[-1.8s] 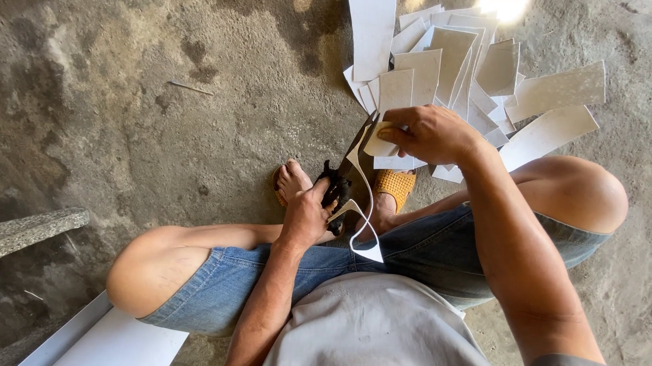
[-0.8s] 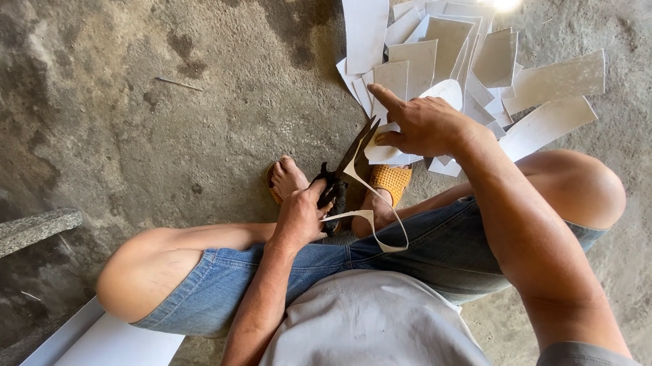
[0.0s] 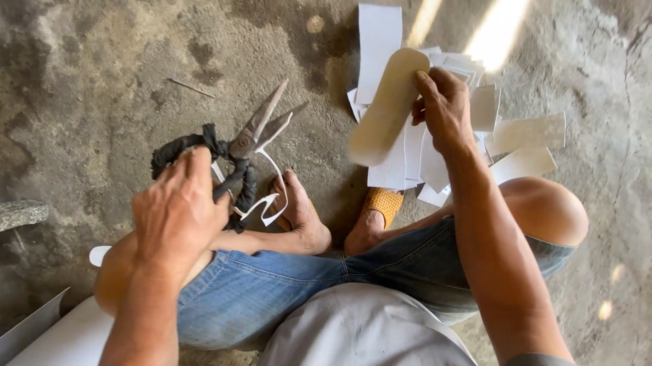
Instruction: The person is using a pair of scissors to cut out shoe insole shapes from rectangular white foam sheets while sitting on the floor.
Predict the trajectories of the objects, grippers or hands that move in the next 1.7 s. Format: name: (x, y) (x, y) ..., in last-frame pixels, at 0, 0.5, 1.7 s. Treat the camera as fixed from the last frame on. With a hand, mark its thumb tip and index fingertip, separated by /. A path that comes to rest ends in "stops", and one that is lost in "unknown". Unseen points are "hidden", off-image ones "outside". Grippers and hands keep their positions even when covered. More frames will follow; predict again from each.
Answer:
large scissors with black wrapped handles: (240, 148) (257, 155) outside
white foam insole: (388, 107) (234, 66) (234, 66)
thin white foam offcut strip: (273, 193) (278, 208) outside
left hand: (219, 186)/(202, 163) (243, 201)/(229, 177) outside
right hand: (417, 75)/(409, 80) (297, 199)/(268, 141) (381, 100)/(378, 97)

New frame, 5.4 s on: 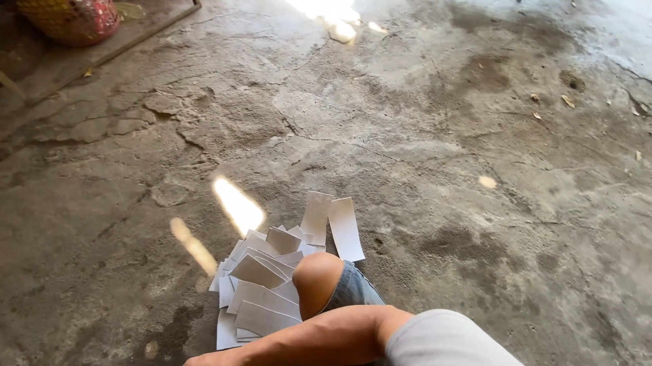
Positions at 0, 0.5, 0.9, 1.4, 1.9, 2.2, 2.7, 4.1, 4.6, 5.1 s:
white foam sheet: hidden outside outside outside (111, 364) outside (121, 305) (125, 305) (111, 299) (110, 308)
right hand: outside/(167, 363) outside outside (145, 349)/(146, 359) (160, 362)/outside outside (140, 328)/(142, 344) (146, 324)/(144, 336) (136, 323)/(136, 330) (137, 334)/(136, 343)

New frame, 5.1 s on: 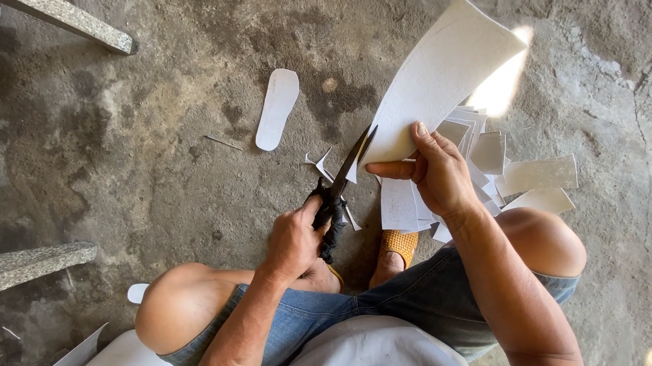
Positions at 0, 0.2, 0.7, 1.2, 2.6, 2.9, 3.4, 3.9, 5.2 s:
white foam sheet: (436, 81) (431, 84) (427, 91) (410, 103) (400, 119) (394, 123) (395, 125) (384, 132) (375, 152)
right hand: (424, 127)/(399, 123) (417, 129)/(392, 125) (405, 137)/(382, 129) (392, 149)/(370, 146) (424, 124)/(390, 127) (410, 131)/(380, 135) (406, 134)/(379, 136) (394, 140)/(369, 147) (390, 154)/(375, 165)

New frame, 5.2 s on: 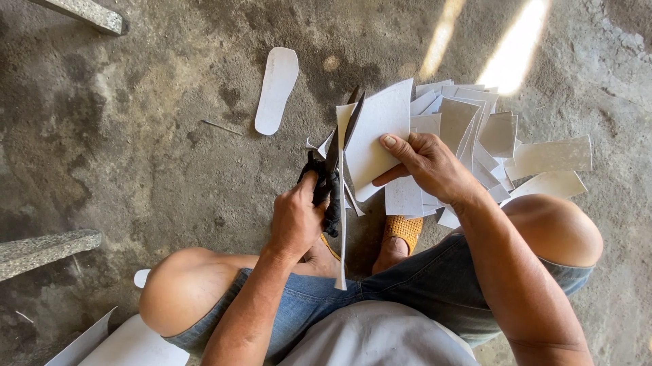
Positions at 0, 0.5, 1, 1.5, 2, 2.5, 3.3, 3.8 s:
white foam sheet: (377, 137) (377, 142) (395, 135) (389, 143) (391, 143) (389, 149) (385, 152) (388, 132)
right hand: (393, 140)/(378, 151) (392, 145)/(380, 160) (408, 136)/(414, 145) (399, 145)/(409, 145) (400, 147)/(414, 145) (396, 151)/(414, 144) (390, 154)/(409, 147) (398, 143)/(415, 123)

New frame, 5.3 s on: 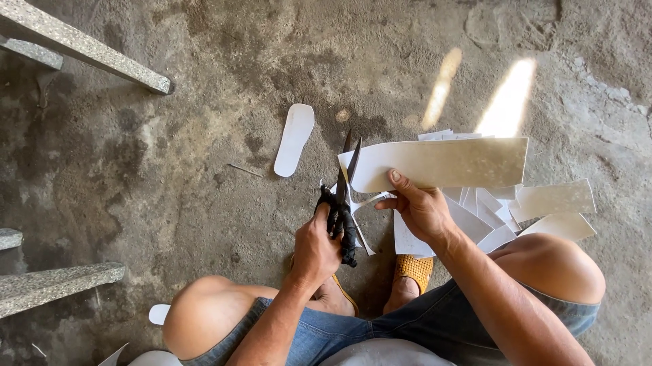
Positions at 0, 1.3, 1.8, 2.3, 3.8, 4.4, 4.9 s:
large scissors with black wrapped handles: (341, 193) (350, 201) stops
white foam sheet: (436, 165) (457, 136) (441, 135) (431, 131) (413, 130) (405, 137) (396, 147)
left hand: (345, 229)/(340, 213) (340, 239)/(339, 217) (345, 240)/(343, 221) (346, 241)/(343, 223) (346, 239)/(345, 226) (348, 241)/(348, 224) (349, 238)/(350, 218)
right hand: (397, 175)/(392, 165) (416, 163)/(411, 151) (406, 167)/(401, 158) (405, 167)/(400, 161) (415, 158)/(404, 157) (406, 164)/(396, 164) (397, 171)/(387, 171)

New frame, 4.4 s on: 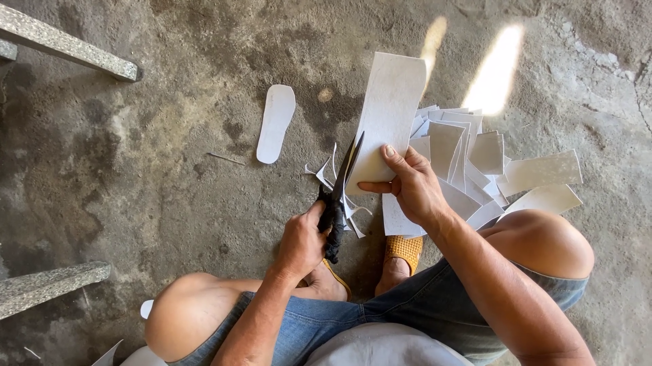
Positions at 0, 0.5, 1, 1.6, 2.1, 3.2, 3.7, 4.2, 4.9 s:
white foam sheet: (386, 120) (377, 131) (391, 134) (377, 139) (376, 140) (364, 150) (365, 156) (364, 158) (365, 166)
left hand: (334, 230)/(333, 213) (334, 227)/(334, 207) (335, 226)/(332, 212) (330, 230)/(328, 209) (332, 229)/(329, 211) (334, 225)/(332, 207) (336, 228)/(331, 205) (329, 230)/(323, 201) (333, 228)/(330, 203)
right hand: (388, 148)/(378, 149) (379, 156)/(370, 156) (407, 130)/(389, 130) (393, 140)/(375, 143) (391, 143)/(374, 145) (374, 158)/(358, 161) (378, 151)/(363, 152) (378, 154)/(362, 153) (374, 155)/(365, 163)

